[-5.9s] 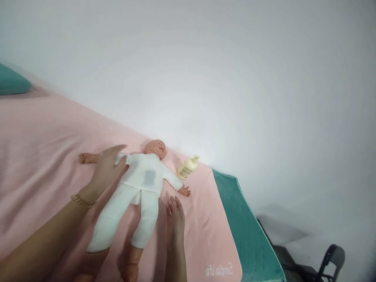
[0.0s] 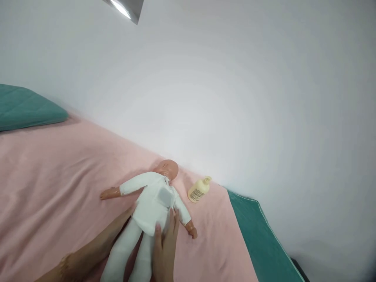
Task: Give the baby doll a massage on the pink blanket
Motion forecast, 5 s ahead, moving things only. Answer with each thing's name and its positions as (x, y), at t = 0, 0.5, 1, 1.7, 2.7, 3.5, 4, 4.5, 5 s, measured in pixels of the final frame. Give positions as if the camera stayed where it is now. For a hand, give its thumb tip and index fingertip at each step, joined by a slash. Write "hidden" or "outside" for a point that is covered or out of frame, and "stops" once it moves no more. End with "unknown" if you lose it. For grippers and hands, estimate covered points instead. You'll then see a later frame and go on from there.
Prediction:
right hand: (159, 223)/(172, 207) (162, 235)/(161, 222) (159, 222)/(148, 225) (163, 222)/(152, 221) (158, 222)/(153, 215) (171, 198)/(165, 196) (165, 192)/(159, 192) (163, 192)/(160, 188) (163, 193)/(161, 186)

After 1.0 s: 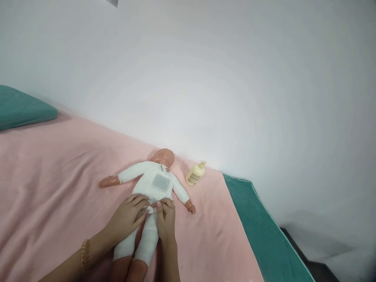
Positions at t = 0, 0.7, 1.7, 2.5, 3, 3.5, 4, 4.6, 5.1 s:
left hand: (147, 207)/(152, 206) (146, 202)/(151, 203) (145, 204)/(152, 197) (154, 182)/(156, 186) (154, 178)/(158, 178) (156, 178)/(159, 177) (156, 178)/(159, 175) (151, 182)/(156, 180) (141, 211)/(149, 210)
right hand: (160, 202)/(151, 205) (164, 202)/(154, 202) (159, 203)/(154, 198) (170, 182)/(164, 181) (164, 178)/(158, 178) (162, 178)/(159, 175) (162, 178)/(160, 173) (167, 185)/(164, 179) (158, 209)/(151, 207)

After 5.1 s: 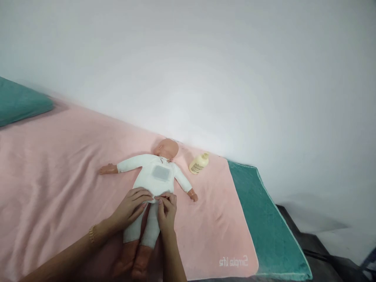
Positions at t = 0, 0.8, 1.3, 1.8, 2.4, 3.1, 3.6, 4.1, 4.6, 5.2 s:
left hand: (145, 202)/(153, 201) (146, 204)/(154, 194) (148, 198)/(155, 191) (152, 191)/(156, 190) (154, 188)/(157, 187) (155, 181)/(158, 181) (159, 166)/(159, 168) (158, 167)/(161, 165) stops
right hand: (161, 199)/(154, 198) (163, 196)/(157, 193) (165, 188)/(158, 189) (164, 186)/(157, 189) (162, 185)/(157, 187) (164, 180)/(159, 180) (165, 167)/(161, 169) (163, 169)/(161, 165) (163, 168)/(161, 165) (166, 171)/(165, 165)

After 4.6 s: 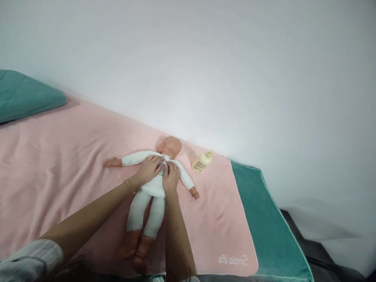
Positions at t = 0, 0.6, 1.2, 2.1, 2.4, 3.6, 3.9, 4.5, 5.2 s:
left hand: (163, 164)/(164, 162) (162, 164)/(165, 160) (149, 187)/(154, 193) (151, 188)/(155, 190) (152, 186)/(156, 189) (153, 185)/(158, 179) (153, 184)/(158, 179) (153, 184)/(159, 177) (164, 163)/(165, 164)
right hand: (166, 165)/(165, 161) (170, 167)/(169, 161) (165, 194)/(157, 192) (166, 191)/(158, 188) (166, 191)/(159, 187) (165, 188)/(161, 180) (164, 187)/(161, 180) (166, 188)/(165, 178) (170, 165)/(166, 164)

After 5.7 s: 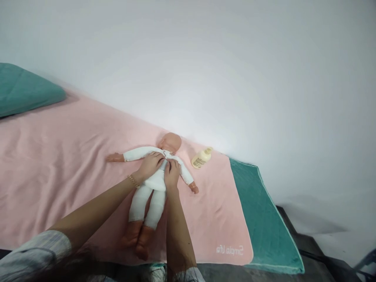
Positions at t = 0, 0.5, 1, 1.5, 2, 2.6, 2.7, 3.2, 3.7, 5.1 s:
left hand: (163, 159)/(165, 160) (163, 158)/(166, 159) (163, 158)/(167, 156) (149, 178)/(155, 181) (154, 181)/(154, 185) (153, 179)/(156, 181) (153, 179)/(156, 181) (152, 179)/(156, 176) (151, 178)/(157, 172) (164, 157)/(164, 158)
right hand: (169, 163)/(166, 159) (169, 162)/(166, 157) (169, 161)/(168, 155) (168, 187)/(164, 179) (161, 184)/(155, 187) (164, 182)/(157, 182) (164, 182)/(157, 182) (165, 182)/(161, 178) (165, 183)/(164, 174) (167, 160)/(165, 160)

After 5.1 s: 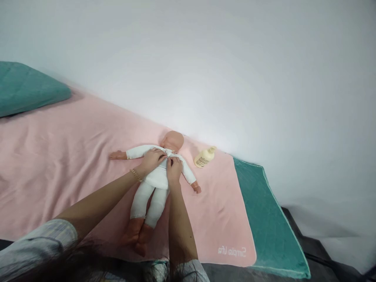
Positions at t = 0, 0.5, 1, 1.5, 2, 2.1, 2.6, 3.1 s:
left hand: (166, 155)/(166, 157) (165, 155)/(167, 156) (164, 156)/(166, 154) (164, 155)/(166, 155) (152, 177)/(157, 176) (150, 180)/(156, 180) stops
right hand: (170, 158)/(167, 159) (170, 158)/(167, 156) (163, 158)/(168, 153) (163, 157)/(168, 152) (173, 186)/(167, 180) (169, 190)/(162, 185) (167, 184)/(160, 184) (166, 184)/(160, 180)

